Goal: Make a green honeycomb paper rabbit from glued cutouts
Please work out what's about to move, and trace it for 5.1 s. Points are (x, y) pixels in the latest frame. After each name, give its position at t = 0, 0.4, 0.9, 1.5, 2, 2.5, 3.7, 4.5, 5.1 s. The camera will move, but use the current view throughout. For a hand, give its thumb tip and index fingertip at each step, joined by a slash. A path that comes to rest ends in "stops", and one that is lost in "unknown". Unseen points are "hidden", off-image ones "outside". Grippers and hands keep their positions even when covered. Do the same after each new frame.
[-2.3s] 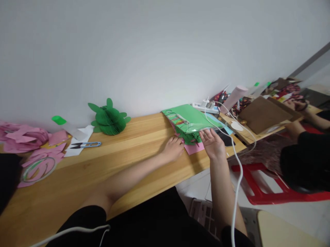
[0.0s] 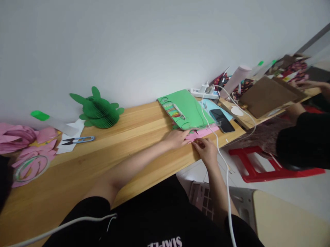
right hand: (193, 140)/(194, 141) (185, 141)/(193, 137) (185, 140)/(194, 138) (188, 137)/(194, 139) (191, 139)/(195, 142) (187, 139)/(199, 146) (187, 138)/(191, 140) (190, 138)/(190, 140) (191, 136)/(192, 140)

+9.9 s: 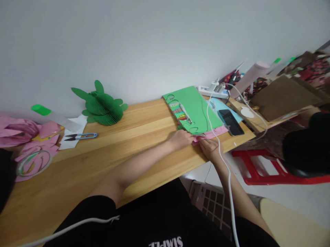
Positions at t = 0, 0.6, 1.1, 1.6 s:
right hand: (199, 140)/(196, 142) (203, 134)/(205, 139) (207, 128)/(204, 129) (205, 128)/(203, 130)

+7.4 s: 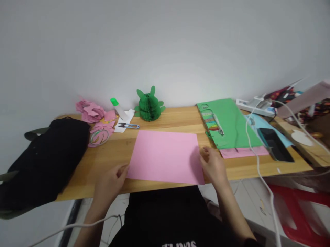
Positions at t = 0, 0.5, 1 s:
left hand: (129, 167)/(129, 166) (154, 150)/(155, 144) (156, 153)/(157, 143)
right hand: (200, 154)/(201, 149) (191, 146)/(192, 134) (190, 141)/(189, 138)

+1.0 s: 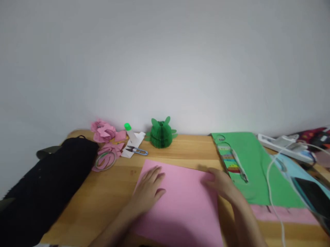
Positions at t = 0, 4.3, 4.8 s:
pink paper sheet: (179, 204) (163, 199) (163, 199)
left hand: (163, 189)/(165, 175) (120, 148)/(120, 147) (115, 142)/(111, 148)

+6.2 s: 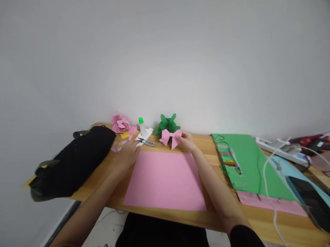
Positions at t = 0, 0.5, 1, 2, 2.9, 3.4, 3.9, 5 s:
pink origami bow: (171, 138) (170, 138) (167, 137) (169, 138) (169, 138) (175, 139) (188, 137) (168, 136)
green honeycomb paper rabbit: (168, 126) (168, 126) (168, 126) (168, 126) (168, 126) (168, 126) (171, 128) (178, 127)
left hand: (138, 146)/(141, 145) (164, 137)/(163, 139) (161, 138)/(160, 139) (161, 140)/(160, 141) (161, 142)/(161, 142) (161, 143)/(161, 139) (170, 134)/(163, 117) (173, 130)/(170, 120)
right hand: (175, 136)/(176, 135) (172, 136)/(173, 134) (172, 140)/(172, 140) (174, 137)/(174, 140) (172, 139)/(173, 141) (178, 139)/(178, 139) (186, 131)/(183, 134) (175, 134)/(174, 135)

